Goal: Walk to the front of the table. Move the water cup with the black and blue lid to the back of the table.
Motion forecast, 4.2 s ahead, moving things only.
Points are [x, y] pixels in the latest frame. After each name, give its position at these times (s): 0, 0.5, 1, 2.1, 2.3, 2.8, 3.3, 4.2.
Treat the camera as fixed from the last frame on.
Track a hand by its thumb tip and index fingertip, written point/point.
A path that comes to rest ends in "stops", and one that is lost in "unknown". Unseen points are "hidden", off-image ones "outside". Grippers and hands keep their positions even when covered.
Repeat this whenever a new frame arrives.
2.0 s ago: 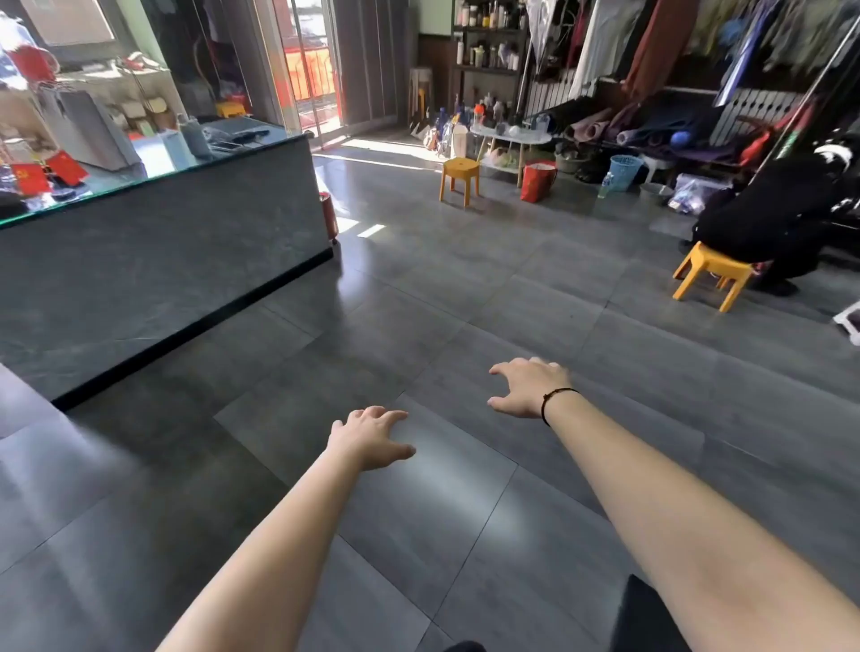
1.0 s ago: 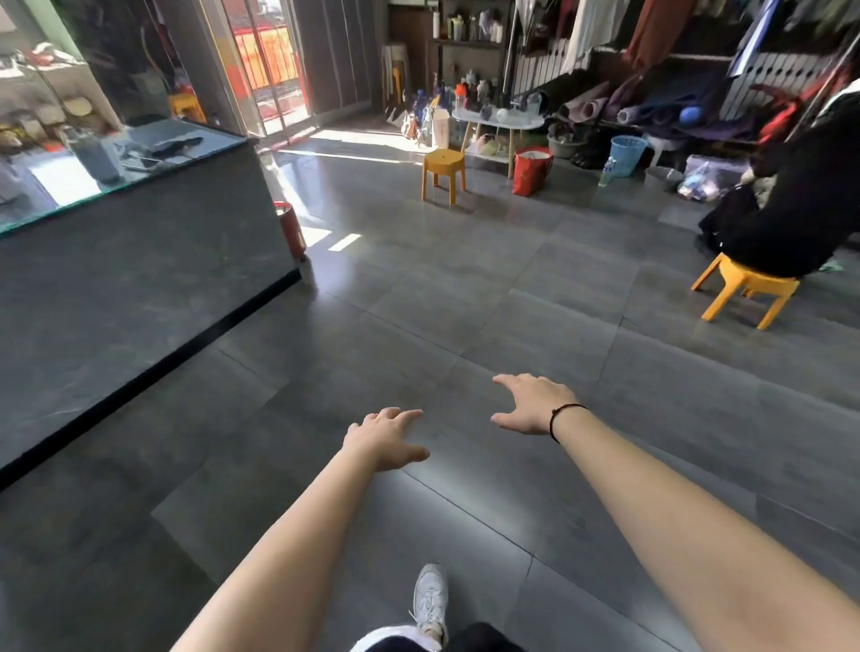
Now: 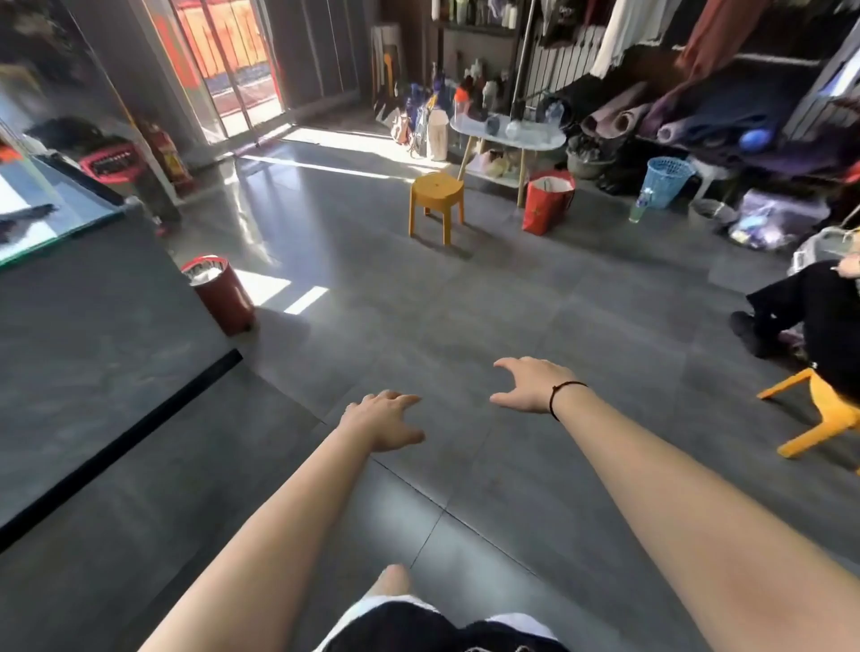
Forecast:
left hand: [426, 433]/[420, 392] [445, 248]/[439, 236] [451, 183]/[444, 182] [497, 80]/[495, 79] [503, 79]/[503, 77] [496, 65]/[492, 67] [510, 67]/[512, 69] [501, 120]/[504, 121]
right hand: [492, 397]/[495, 364] [485, 244]/[488, 236] [483, 164]/[490, 163] [511, 60]/[515, 65] [513, 68]/[518, 74] [510, 54]/[512, 62] [529, 59]/[531, 67] [511, 124]/[511, 122]

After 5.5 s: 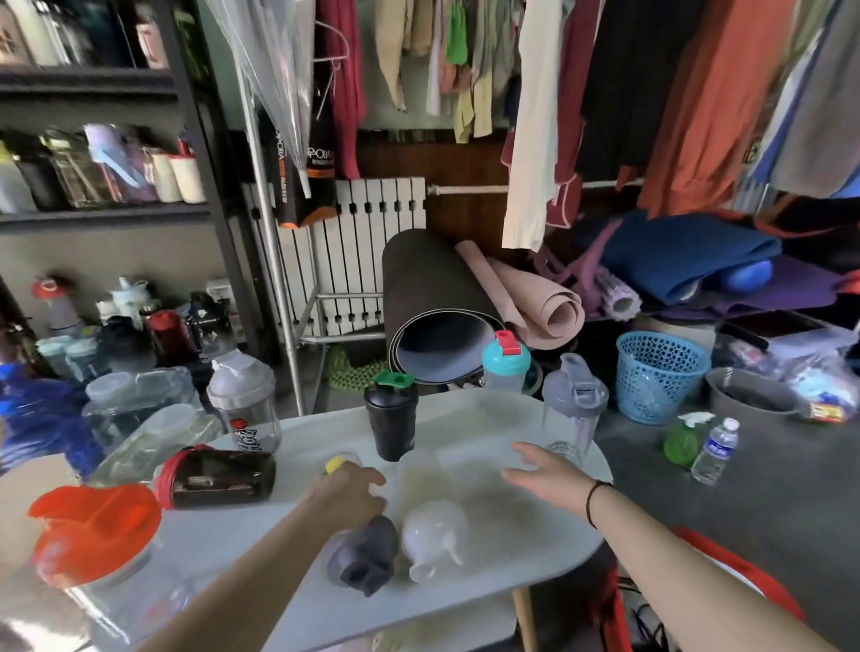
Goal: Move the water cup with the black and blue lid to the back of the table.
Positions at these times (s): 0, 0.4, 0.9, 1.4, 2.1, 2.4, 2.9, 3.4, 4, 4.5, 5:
black shaker cup with green cap: [392, 415] [392, 415] [391, 412] [391, 410] [392, 411] [395, 402] [399, 399] [421, 378] [428, 377] [434, 374] [436, 375]
clear shaker cup with turquoise lid: [505, 370] [505, 370] [505, 370] [483, 367] [469, 380] [473, 387] [483, 370] stops
left hand: [386, 499]/[387, 480] [375, 435]/[336, 398] [416, 423]/[373, 384] [414, 423]/[369, 380] [410, 427]/[377, 387] [410, 419]/[382, 383] [416, 427]/[394, 393] [448, 397]/[408, 387] [450, 405]/[416, 387] [461, 394]/[415, 371] [460, 394]/[416, 367]
right hand: [501, 469]/[508, 442] [478, 473]/[484, 437] [474, 395]/[534, 378] [458, 384]/[492, 364] [443, 397]/[498, 375] [459, 418]/[499, 378] [464, 397]/[492, 384] [467, 407]/[493, 385] [466, 407]/[499, 381] stops

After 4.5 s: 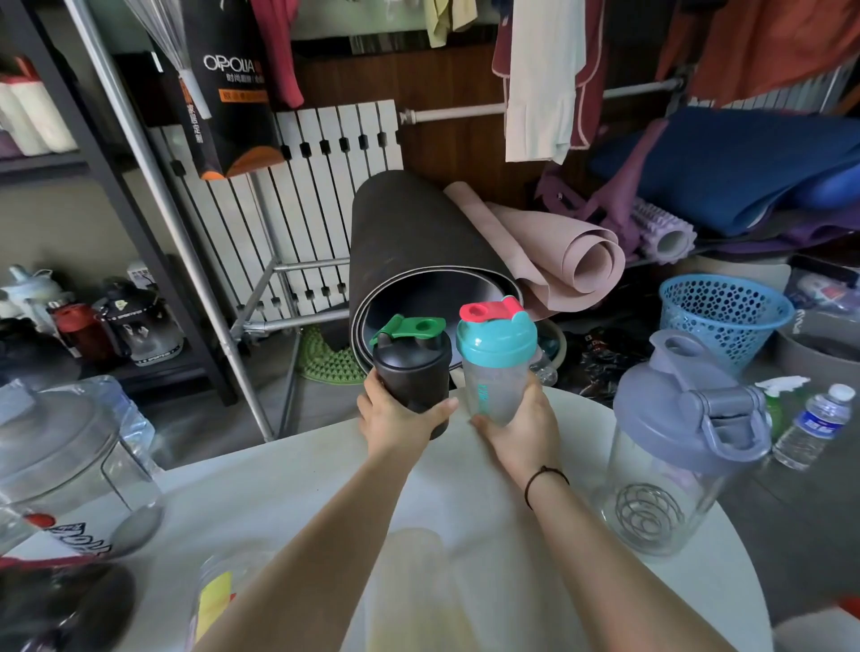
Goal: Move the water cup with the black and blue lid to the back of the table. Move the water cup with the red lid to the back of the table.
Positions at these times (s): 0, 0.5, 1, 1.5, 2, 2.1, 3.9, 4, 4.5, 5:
dark cup with red lid: [64, 606] [64, 606] [64, 606] [64, 606] [64, 606] [64, 606] [64, 606] [64, 606] outside hidden
left hand: [459, 403]/[383, 369] [456, 404]/[384, 362] [463, 407]/[384, 350] [447, 414]/[393, 369] [431, 421]/[402, 373] [430, 422]/[401, 374] [48, 587]/outside unknown
right hand: [472, 417]/[519, 371] [473, 417]/[518, 370] [473, 416]/[519, 371] [480, 415]/[529, 364] [483, 412]/[533, 359] [482, 413]/[532, 360] [501, 623]/[493, 556] [501, 622]/[493, 556] [491, 628]/[492, 549] [503, 597]/[498, 545]

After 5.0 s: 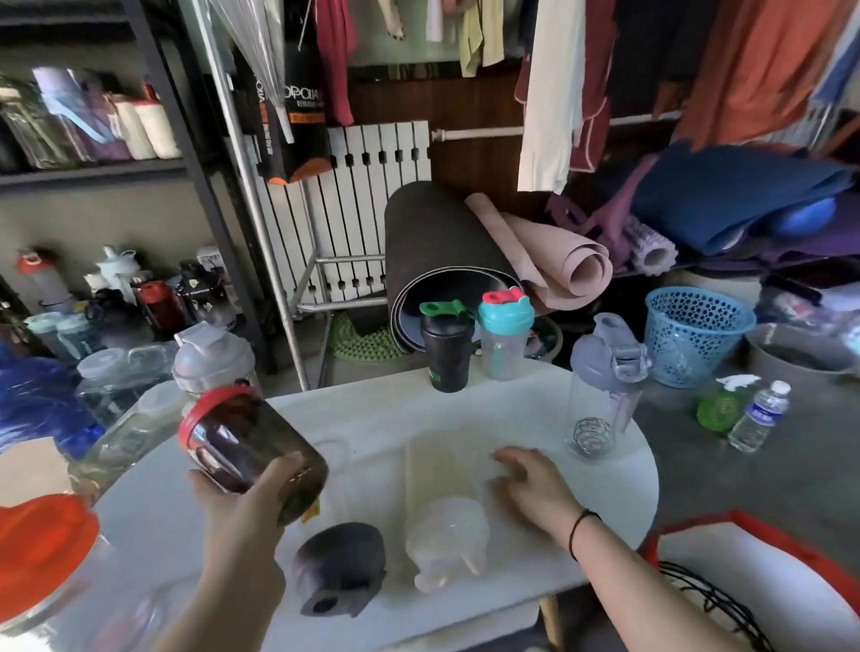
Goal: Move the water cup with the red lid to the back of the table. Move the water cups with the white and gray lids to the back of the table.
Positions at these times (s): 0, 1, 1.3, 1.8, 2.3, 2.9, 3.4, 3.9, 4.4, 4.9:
dark cup with red lid: [253, 453] [379, 318] [390, 336] [401, 332] [388, 333] stops
frosted shaker cup with white lid: [443, 511] [443, 511] [443, 511] [443, 511] [443, 511] [479, 397] [424, 402] [395, 396] stops
clear shaker cup with dark gray lid and yellow label: [336, 534] [336, 534] [336, 534] [336, 534] [336, 534] [336, 534] [336, 534] [336, 534] [336, 534] [465, 532]
left hand: [295, 452]/[239, 447] [388, 364]/[346, 333] [382, 394]/[369, 346] [380, 387]/[392, 349] [354, 409]/[344, 371] [380, 416]/[392, 387] [428, 443]/[419, 388] [388, 436]/[393, 392] [282, 504]/[361, 457] [458, 573]/[453, 468]
right hand: [495, 475]/[494, 450] [456, 417]/[459, 392] [464, 441]/[461, 417] [470, 464]/[466, 428] [488, 482]/[434, 425] [466, 409]/[482, 384] [409, 435]/[424, 379] [395, 417]/[412, 373] [424, 474]/[426, 448] [473, 556]/[456, 482]

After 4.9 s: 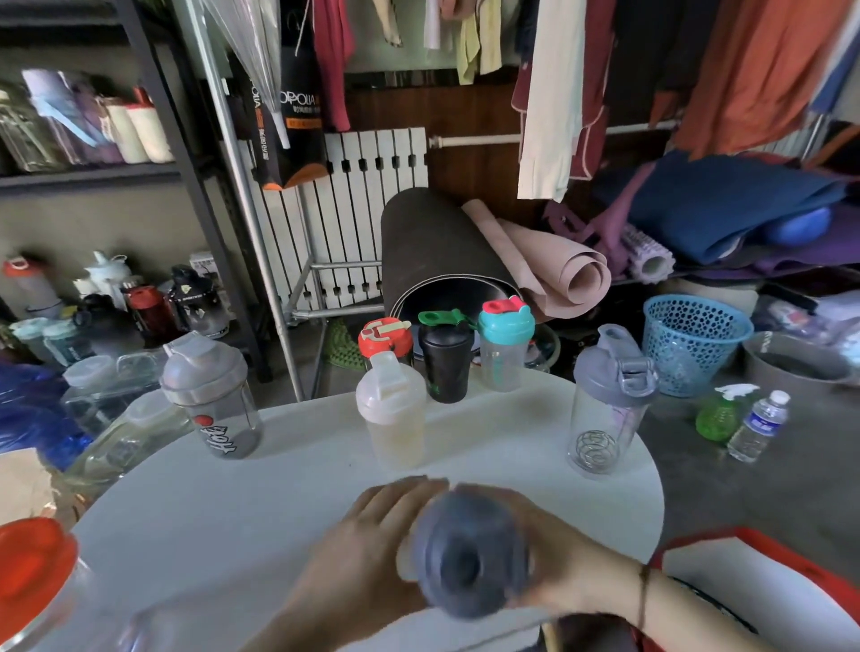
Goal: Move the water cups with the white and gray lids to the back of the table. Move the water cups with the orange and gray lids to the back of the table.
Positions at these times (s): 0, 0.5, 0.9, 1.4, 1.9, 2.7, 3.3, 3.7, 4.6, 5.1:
clear shaker cup with dark gray lid and yellow label: [466, 553] [501, 401] [485, 387] [475, 383] stops
clear shaker cup with gray lid and wire ball: [607, 399] [607, 399] [607, 399] [607, 399] [607, 399] [607, 399] [560, 374] [545, 368] [540, 362] [540, 362]
left hand: [461, 601]/[455, 487] [497, 452]/[464, 421] [425, 460]/[372, 414] [421, 450]/[377, 418] [408, 490]/[365, 450] [434, 506]/[402, 462] [414, 503]/[393, 469] [421, 454]/[366, 424] [396, 512]/[373, 475] [374, 600]/[365, 545]
right hand: [476, 580]/[457, 501] [485, 447]/[508, 408] [464, 428]/[501, 389] [462, 429]/[490, 391] [495, 489]/[520, 437] [580, 446]/[648, 421] [534, 407]/[573, 378] [531, 399]/[556, 366] [497, 505]/[537, 447] [382, 594]/[415, 507]

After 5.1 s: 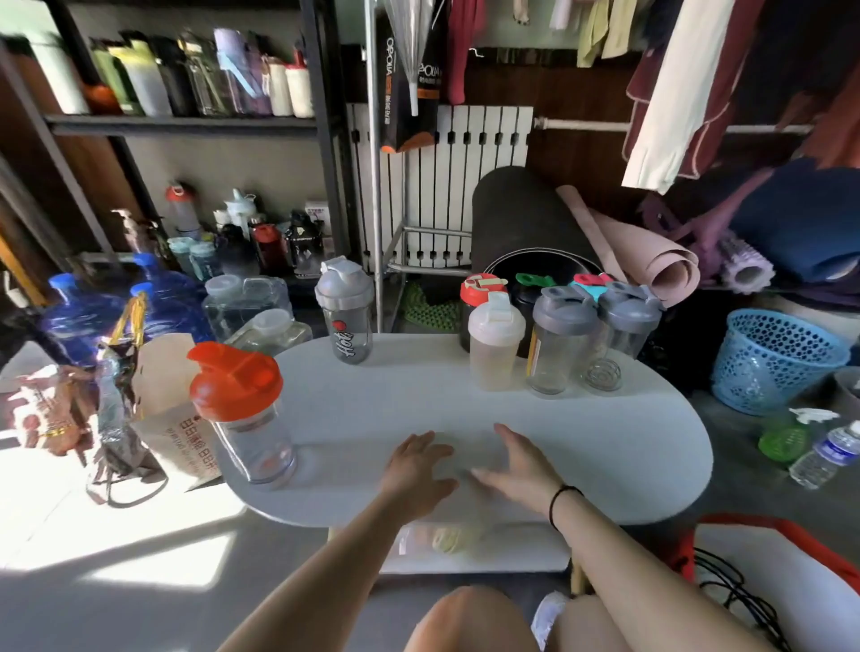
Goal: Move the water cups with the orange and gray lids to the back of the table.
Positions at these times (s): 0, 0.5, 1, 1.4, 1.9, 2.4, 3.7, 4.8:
clear shaker cup with orange lid: [247, 414] [253, 413] [389, 346] [574, 388] [655, 386] [663, 384] [657, 389] [649, 388]
printed shaker cup with light gray lid: [347, 311] [347, 311] [347, 311] [347, 311] [347, 311] [347, 311] [574, 385] [574, 383]
right hand: [467, 468]/[495, 420] [214, 448]/[291, 354] [370, 378]/[381, 337] [552, 407]/[583, 361] [634, 401]/[666, 358] [636, 444]/[655, 409] [633, 433]/[656, 406] [626, 429]/[659, 405]

